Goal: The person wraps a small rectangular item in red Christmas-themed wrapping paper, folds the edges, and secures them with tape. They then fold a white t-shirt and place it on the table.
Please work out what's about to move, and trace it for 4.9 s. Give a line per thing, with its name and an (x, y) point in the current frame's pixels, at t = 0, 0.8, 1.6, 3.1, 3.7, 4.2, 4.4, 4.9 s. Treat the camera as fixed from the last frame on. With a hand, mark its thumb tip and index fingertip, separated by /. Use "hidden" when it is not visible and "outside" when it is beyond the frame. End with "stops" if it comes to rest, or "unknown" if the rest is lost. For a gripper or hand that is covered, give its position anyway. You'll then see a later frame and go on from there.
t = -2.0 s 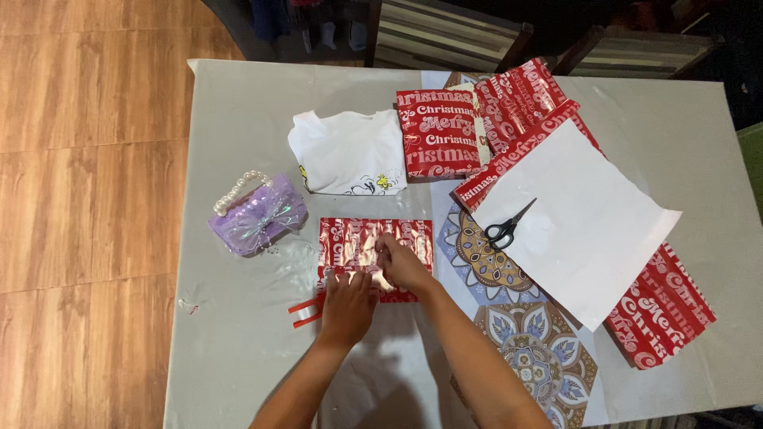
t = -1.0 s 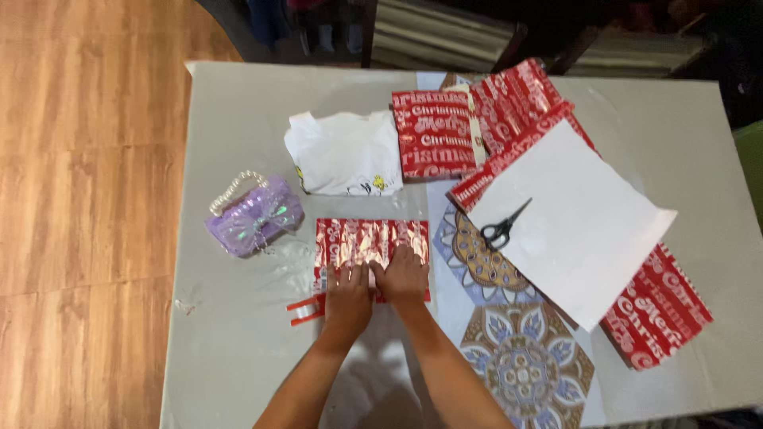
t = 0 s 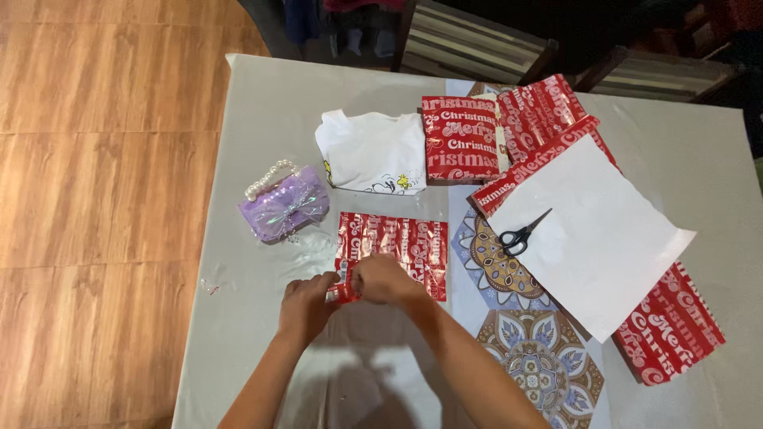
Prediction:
red tape dispenser: (335, 293) (336, 294) (285, 293) stops
left hand: (338, 306)/(335, 280) (322, 311)/(351, 289) (360, 300)/(362, 269) (380, 254)/(381, 224) (370, 249)/(354, 220) (386, 240)/(373, 215) (360, 241)/(343, 215) (414, 284)/(409, 251)
right hand: (363, 289)/(360, 290) (371, 258)/(368, 256) (360, 257)/(362, 249) (382, 257)/(383, 238) (417, 241)/(436, 219) (416, 243)/(434, 222) (417, 243)/(435, 222) (421, 242)/(440, 219)

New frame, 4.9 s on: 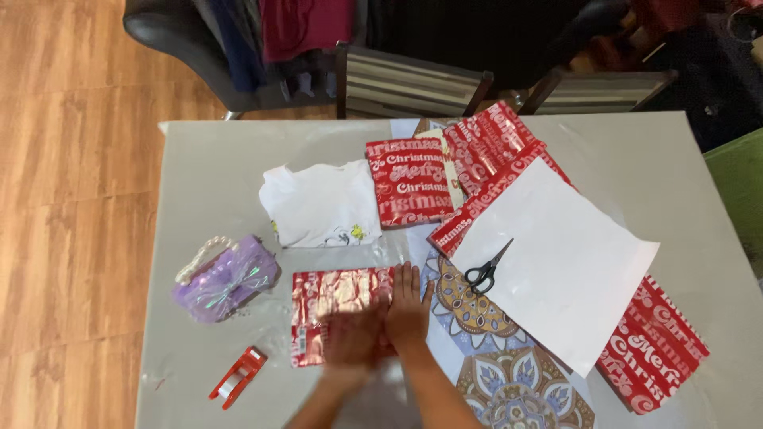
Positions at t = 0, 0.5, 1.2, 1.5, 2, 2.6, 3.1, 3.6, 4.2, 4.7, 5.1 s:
folded red Christmas wrapping paper sleeve: (352, 316) (363, 310) (355, 312) (364, 297) (363, 291) stops
left hand: (381, 340)/(372, 306) (361, 377)/(377, 356) (330, 370)/(335, 350) (335, 364)/(338, 355) (330, 356)/(329, 351) (329, 344)/(328, 345) (329, 348)/(331, 338) (379, 368)/(370, 334) (360, 373)/(351, 337) stops
right hand: (385, 293)/(401, 266) (410, 303)/(416, 295) (404, 361)/(396, 351) (403, 340)/(402, 330) (403, 341)/(405, 336) (398, 322)/(403, 324) (396, 322)/(402, 323) (397, 322)/(402, 319) (359, 344)/(405, 309) (407, 325)/(438, 305) (376, 346)/(382, 322)

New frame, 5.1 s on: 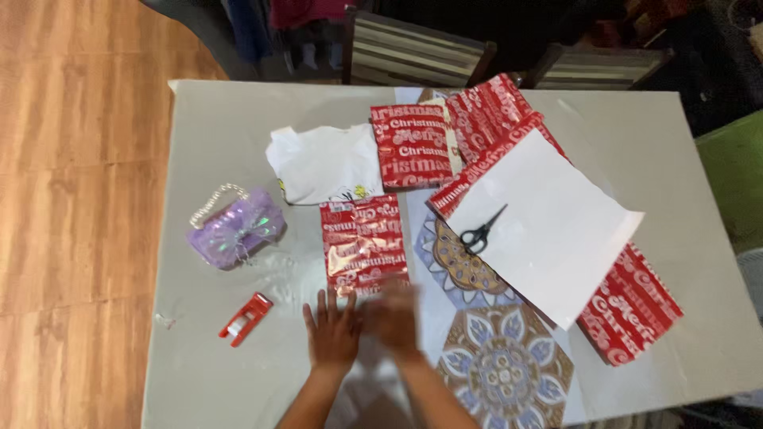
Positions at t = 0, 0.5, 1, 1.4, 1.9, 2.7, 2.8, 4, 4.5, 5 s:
left hand: (356, 321)/(351, 291) (347, 311)/(343, 284) (337, 298)/(337, 287) (335, 303)/(338, 295) (348, 306)/(343, 295) (312, 305)/(327, 282) (312, 305)/(327, 282) (326, 325)/(332, 299) (329, 330)/(335, 302) (336, 344)/(343, 311)
right hand: (377, 297)/(383, 276) (401, 290)/(406, 269) (395, 290)/(387, 273) (405, 306)/(390, 281) (360, 317)/(363, 299) (367, 316)/(340, 301) (363, 310)/(336, 301) (372, 311)/(333, 295) (368, 307)/(342, 286) (371, 310)/(340, 286)

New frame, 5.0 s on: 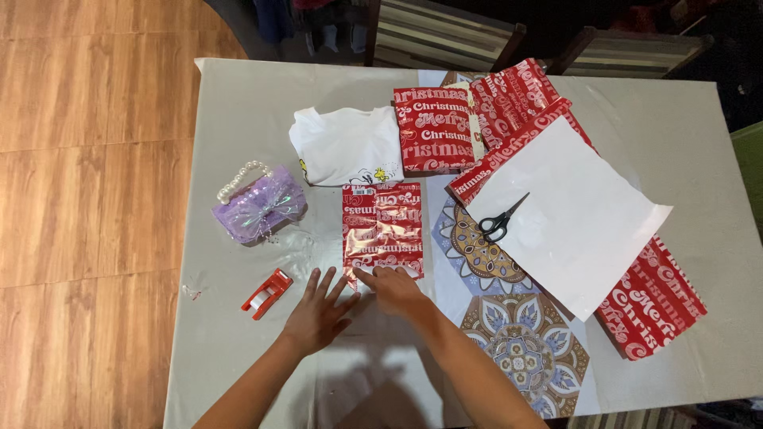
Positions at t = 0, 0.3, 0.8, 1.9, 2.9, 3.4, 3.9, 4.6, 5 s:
left hand: (349, 323)/(356, 292) (364, 317)/(360, 294) (407, 303)/(411, 271) (411, 316)/(412, 281) (415, 309)/(413, 278) (415, 308)/(412, 277) (415, 306)/(413, 275) (408, 296)/(411, 271) (366, 291)/(375, 276)
right hand: (384, 292)/(354, 267) (394, 283)/(382, 262) (434, 286)/(423, 265) (429, 296)/(421, 264) (426, 295)/(423, 263) (426, 296)/(419, 265) (428, 296)/(421, 265) (423, 304)/(415, 277) (424, 286)/(416, 265)

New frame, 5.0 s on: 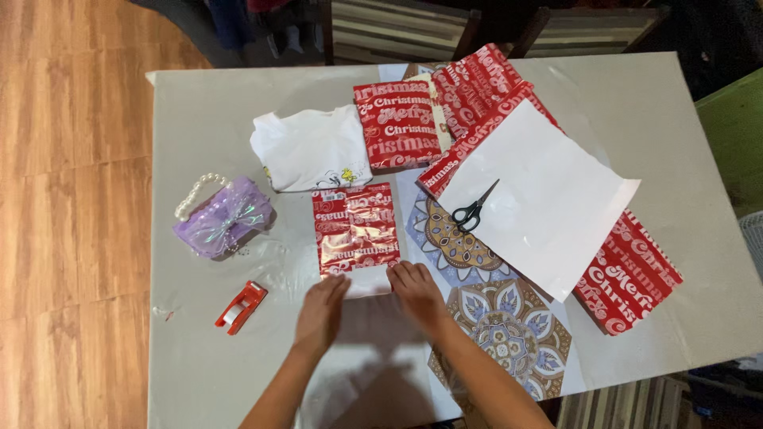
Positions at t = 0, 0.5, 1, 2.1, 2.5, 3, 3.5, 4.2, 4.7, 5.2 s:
left hand: (342, 298)/(350, 281) (332, 307)/(331, 296) (334, 293)/(327, 290) (355, 309)/(357, 286) (367, 321)/(352, 290) (368, 322)/(352, 289) (372, 323)/(347, 289) (369, 321)/(347, 289) (333, 287)/(329, 270) (331, 285)/(332, 274)
right hand: (401, 287)/(392, 267) (396, 295)/(391, 285) (387, 281)/(392, 280) (384, 280)/(395, 278) (384, 282)/(395, 280) (385, 278)/(395, 277) (373, 283)/(397, 271) (392, 279)/(402, 279) (389, 279)/(389, 264) (390, 275)/(384, 265)

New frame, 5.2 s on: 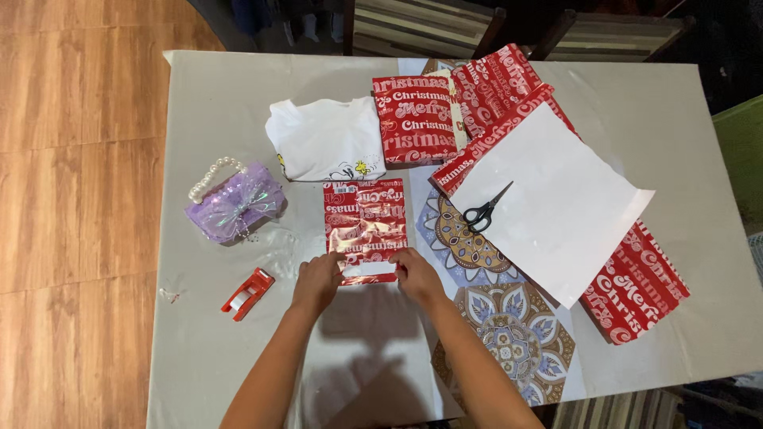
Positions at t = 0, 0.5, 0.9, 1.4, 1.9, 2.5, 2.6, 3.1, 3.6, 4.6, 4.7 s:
folded red Christmas wrapping paper sleeve: (365, 232) (366, 232) (367, 233) (366, 232) (369, 233) (364, 238) (364, 241) (377, 317) (363, 315) stops
left hand: (340, 277)/(342, 266) (338, 280)/(353, 275) (338, 293)/(354, 267) (362, 309)/(368, 284) (345, 299)/(343, 278) (344, 303)/(347, 288) (357, 319)/(361, 302) (376, 284)/(391, 271) (331, 288)/(343, 263) (332, 267)/(327, 265) (331, 267)/(326, 265)
right hand: (399, 270)/(394, 260) (409, 287)/(392, 271) (401, 294)/(393, 274) (396, 299)/(389, 270) (391, 296)/(391, 280) (412, 292)/(408, 287) (421, 278)/(415, 275) (430, 278)/(433, 270) (416, 276)/(410, 264) (385, 257)/(390, 257) (384, 257)/(390, 258)

